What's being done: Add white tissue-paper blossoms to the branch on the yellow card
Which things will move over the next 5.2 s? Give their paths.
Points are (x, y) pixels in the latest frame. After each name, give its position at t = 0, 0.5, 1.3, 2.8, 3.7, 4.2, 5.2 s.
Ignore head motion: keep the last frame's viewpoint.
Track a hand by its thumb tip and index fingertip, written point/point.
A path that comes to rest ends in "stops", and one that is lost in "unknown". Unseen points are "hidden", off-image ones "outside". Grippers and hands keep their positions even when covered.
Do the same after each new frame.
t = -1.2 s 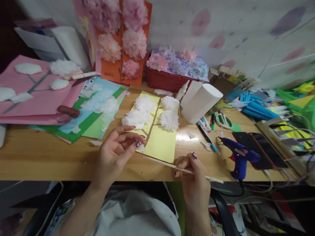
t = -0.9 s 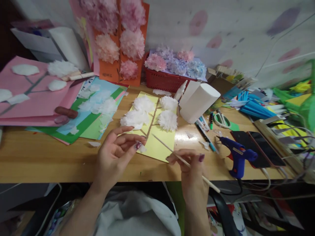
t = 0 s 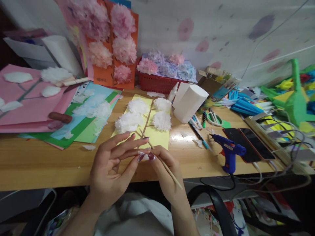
wooden stick: (161, 161) (165, 157) (156, 159) (162, 154) (148, 156) (143, 154) (130, 158)
small white tissue piece: (145, 157) (144, 152) (144, 154) (116, 134) (125, 131) (125, 131) hidden
left hand: (140, 155)/(129, 138) (140, 147)/(127, 131) (139, 156)/(128, 137) (118, 134)/(112, 130) (124, 133)/(121, 132) (124, 133)/(120, 133) (116, 138)/(112, 119)
right hand: (150, 154)/(146, 163) (156, 151)/(149, 157) (146, 151)/(140, 159) (161, 146)/(150, 139) (148, 147)/(139, 156) (142, 145)/(135, 155) (130, 144)/(122, 135)

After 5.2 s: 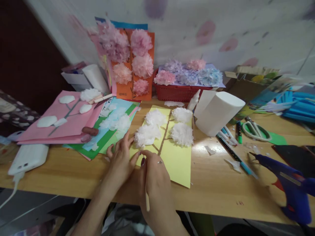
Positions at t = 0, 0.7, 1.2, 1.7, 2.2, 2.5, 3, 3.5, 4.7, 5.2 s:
wooden stick: (146, 180) (150, 178) (154, 180) (159, 182) (157, 178) (155, 178) (160, 173) (158, 166) (147, 184) (159, 209)
right hand: (146, 164)/(138, 153) (150, 165)/(157, 147) (153, 168)/(158, 151) (159, 168)/(163, 153) (156, 165)/(159, 149) (155, 163)/(157, 146) (159, 158)/(161, 142) (158, 152)/(160, 137) (146, 171)/(143, 159) (159, 217)/(159, 177)

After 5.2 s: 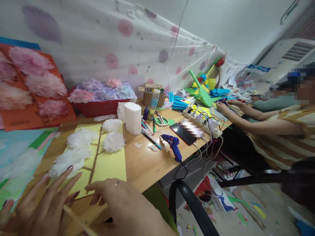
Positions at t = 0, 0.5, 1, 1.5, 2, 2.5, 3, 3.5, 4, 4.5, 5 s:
wooden stick: (84, 224) (102, 224) (118, 190) (124, 181) (125, 185) (127, 186) (127, 184) (117, 184) (112, 181) (109, 183) (114, 179)
small white tissue piece: hidden hidden hidden hidden hidden (12, 186) (33, 177) (37, 175) (70, 180) (67, 184) (64, 188)
right hand: (86, 232)/(82, 193) (86, 229)/(80, 233) (112, 182)/(111, 195) (115, 178)/(116, 184) (114, 180)/(115, 187) (117, 181)/(117, 187) (122, 178)/(116, 187) (113, 177)/(109, 189) (115, 171)/(104, 184) (110, 174)/(99, 188) (119, 168)/(107, 183)

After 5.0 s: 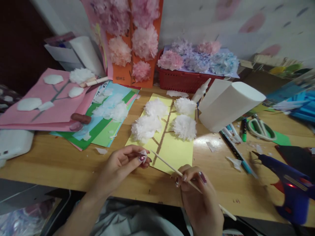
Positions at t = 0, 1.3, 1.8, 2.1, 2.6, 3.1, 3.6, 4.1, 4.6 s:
wooden stick: (193, 185) (205, 179) (178, 130) (173, 128) (174, 125) (175, 130) (171, 131) (166, 133) (172, 133)
small white tissue piece: (143, 155) (140, 141) (140, 134) (141, 135) (145, 129) (142, 128) hidden hidden hidden
left hand: (147, 158)/(146, 154) (144, 140)/(140, 133) (143, 137)/(136, 123) (145, 137)/(136, 121) (147, 135)/(142, 122) (144, 132)/(139, 120) (141, 135)/(130, 113) (139, 138)/(126, 115) (139, 138)/(126, 117)
right hand: (200, 175)/(184, 184) (220, 166)/(197, 181) (182, 116)/(174, 137) (173, 115)/(169, 134) (173, 115)/(167, 131) (177, 120)/(169, 138) (173, 122)/(167, 139) (163, 123)/(161, 141) (175, 123)/(167, 141)

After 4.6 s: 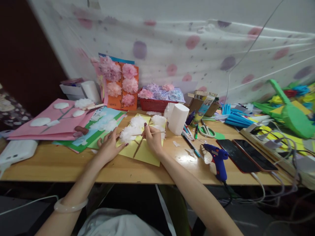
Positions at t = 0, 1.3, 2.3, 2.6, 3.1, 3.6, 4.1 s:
wooden stick: (147, 134) (165, 129) (168, 136) stops
blue hot glue gun: (217, 157) (217, 157) (219, 153) (188, 143) (152, 136) (151, 142) (162, 145)
left hand: (125, 142)/(116, 128) (125, 144)/(121, 132) (131, 135)/(131, 130) (129, 133)/(130, 130) (130, 140)/(131, 139) (125, 136)/(128, 137) (129, 140)/(128, 144)
right hand: (145, 123)/(143, 137) (167, 117)/(158, 133) (208, 148)/(212, 155) (176, 138)/(177, 149) (143, 131)/(150, 144) (139, 140)/(147, 149) (149, 141)/(155, 151)

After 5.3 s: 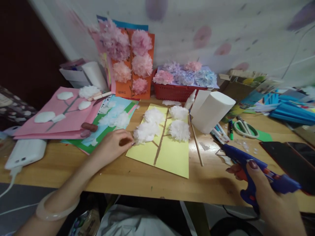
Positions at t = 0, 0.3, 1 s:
blue hot glue gun: (256, 172) (255, 174) (203, 160)
left hand: (133, 142)/(133, 144) (120, 127)/(123, 126) (149, 139)/(149, 124)
right hand: (242, 159)/(234, 172) (240, 162)/(230, 174) (188, 156)/(192, 167)

